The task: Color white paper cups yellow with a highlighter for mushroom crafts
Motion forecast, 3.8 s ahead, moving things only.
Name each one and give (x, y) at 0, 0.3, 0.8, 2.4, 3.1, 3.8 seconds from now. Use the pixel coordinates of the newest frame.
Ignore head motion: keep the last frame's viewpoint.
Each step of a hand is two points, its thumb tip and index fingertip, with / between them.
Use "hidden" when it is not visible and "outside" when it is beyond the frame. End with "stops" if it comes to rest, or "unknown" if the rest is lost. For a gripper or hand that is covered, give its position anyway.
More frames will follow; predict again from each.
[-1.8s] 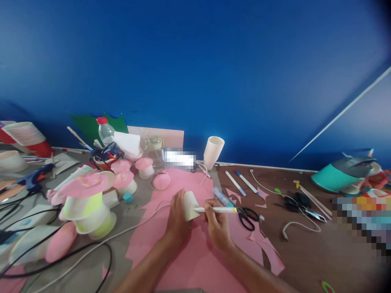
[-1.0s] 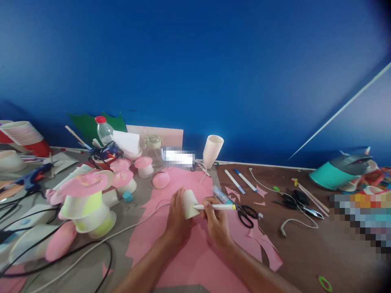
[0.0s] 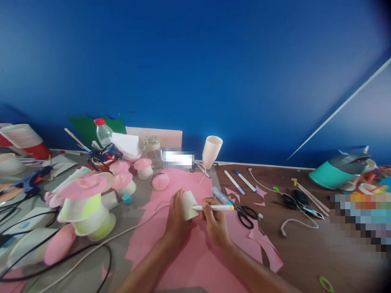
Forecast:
yellow highlighter with white barrel: (214, 208) (213, 208) (218, 206) (216, 213) (206, 214) (222, 207)
right hand: (204, 200)/(203, 210) (204, 201)/(202, 211) (208, 197)/(208, 208) (206, 204)/(202, 199) (201, 208)/(197, 201) (213, 200)/(206, 200)

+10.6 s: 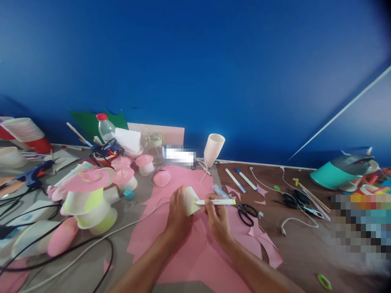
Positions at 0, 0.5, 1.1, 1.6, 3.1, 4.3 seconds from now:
yellow highlighter with white barrel: (216, 202) (219, 198) (217, 199) (217, 200) (210, 206) (208, 208)
right hand: (206, 197)/(205, 205) (209, 193)/(211, 206) (208, 194)/(209, 206) (208, 193)/(209, 205) (203, 202)/(201, 195) (203, 206)/(200, 196)

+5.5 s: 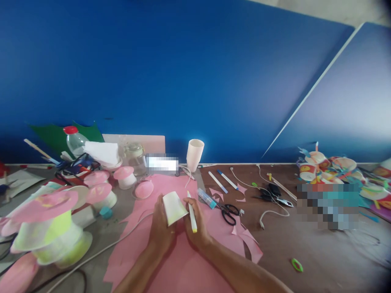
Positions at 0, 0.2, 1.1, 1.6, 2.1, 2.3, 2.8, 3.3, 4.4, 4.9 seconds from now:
yellow highlighter with white barrel: (192, 214) (191, 214) (197, 209) (203, 204) (201, 204) (202, 204) (201, 204) (200, 206) stops
left hand: (173, 214)/(164, 197) (175, 212)/(161, 195) (171, 213)/(161, 195) (171, 215)/(169, 199) (173, 216)/(172, 200) (173, 217)/(172, 200) (174, 216)/(173, 201) stops
right hand: (186, 213)/(183, 203) (187, 213)/(183, 203) (191, 208)/(189, 200) (199, 200)/(190, 205) (197, 199)/(192, 209) (197, 199)/(191, 208) (194, 200)/(192, 209) (193, 202)/(189, 211) stops

